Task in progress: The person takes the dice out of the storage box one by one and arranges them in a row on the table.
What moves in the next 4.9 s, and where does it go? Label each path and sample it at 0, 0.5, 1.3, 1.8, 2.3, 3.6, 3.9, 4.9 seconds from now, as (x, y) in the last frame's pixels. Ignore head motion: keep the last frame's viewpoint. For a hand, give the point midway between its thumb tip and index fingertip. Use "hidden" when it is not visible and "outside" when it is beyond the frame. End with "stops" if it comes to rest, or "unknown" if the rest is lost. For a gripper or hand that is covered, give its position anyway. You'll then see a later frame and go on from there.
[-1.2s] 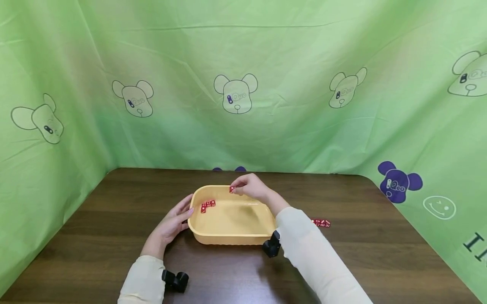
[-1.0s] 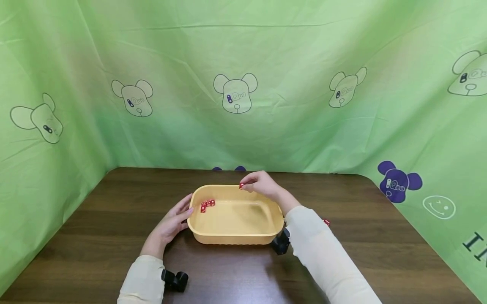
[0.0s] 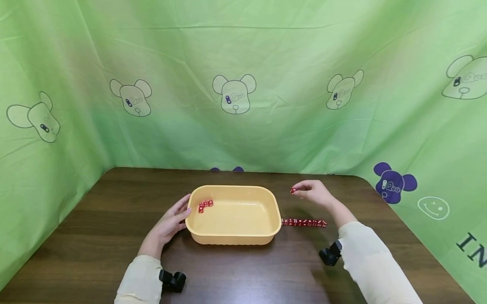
red die with white pips: (293, 191) (318, 205) (330, 222) stops
right hand: (306, 192) (331, 205) (343, 223) (341, 223) (341, 223) (301, 181) (281, 179) (228, 189)

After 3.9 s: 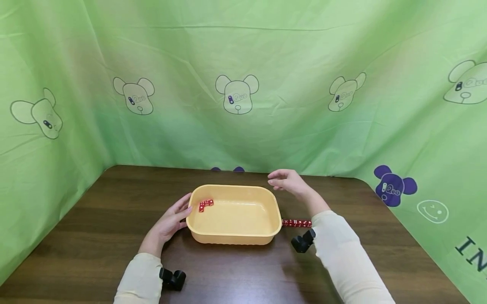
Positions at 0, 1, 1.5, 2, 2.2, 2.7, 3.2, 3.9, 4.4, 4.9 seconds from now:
red die with white pips: (211, 202) (211, 202) (211, 202) (211, 202) (211, 202) (211, 203) (211, 203) (210, 203) (212, 199) (226, 189)
right hand: (282, 180) (229, 189) (221, 197) (224, 201) (223, 202) (222, 206) (223, 210) (222, 209) (224, 199) (238, 190)

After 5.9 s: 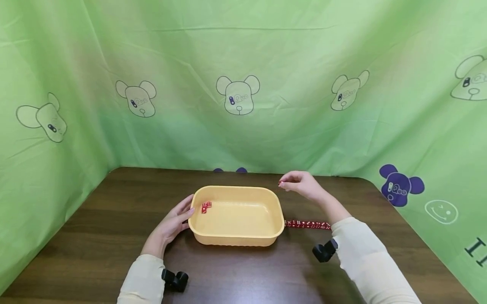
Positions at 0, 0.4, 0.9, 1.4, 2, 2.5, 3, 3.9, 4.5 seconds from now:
red die with white pips: (281, 183) (307, 188) (333, 207) (339, 220) (339, 227) stops
right hand: (293, 184) (319, 189) (346, 207) (352, 221) (350, 226) (350, 226) (351, 209) (303, 182) (264, 180)

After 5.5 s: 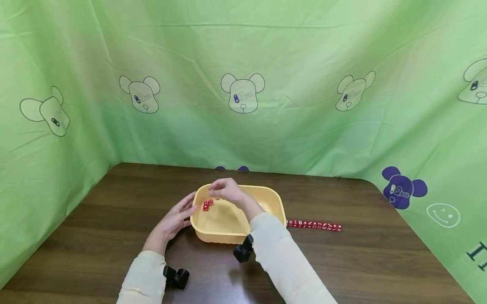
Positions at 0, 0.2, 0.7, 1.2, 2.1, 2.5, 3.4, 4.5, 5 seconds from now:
red die with white pips: (205, 208) (205, 208) (205, 208) (206, 208) (206, 209) (205, 211) (205, 209) (231, 183) (258, 181)
right hand: (222, 192) (218, 196) (218, 202) (218, 206) (218, 211) (218, 212) (218, 210) (244, 185) (271, 182)

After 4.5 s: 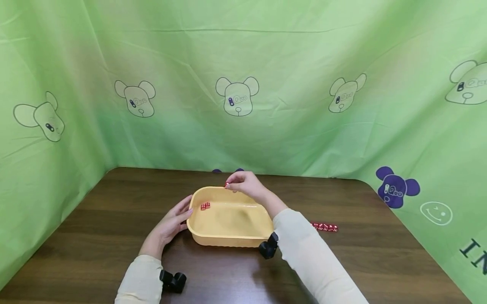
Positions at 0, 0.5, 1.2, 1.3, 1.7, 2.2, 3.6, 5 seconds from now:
red die with white pips: (227, 185) (254, 182) (304, 190) (311, 194) (331, 208) (342, 223) (341, 228) (340, 228)
right hand: (239, 186) (266, 183) (317, 191) (324, 194) (344, 208) (356, 223) (353, 227) (318, 182)

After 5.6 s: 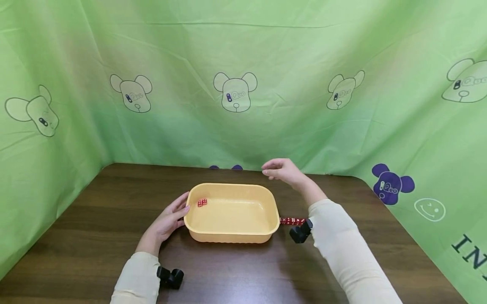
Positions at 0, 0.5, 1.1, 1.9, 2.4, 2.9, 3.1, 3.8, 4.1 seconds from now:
right hand: (275, 170) (243, 177) (221, 190) (218, 198) (218, 202) (218, 206) stops

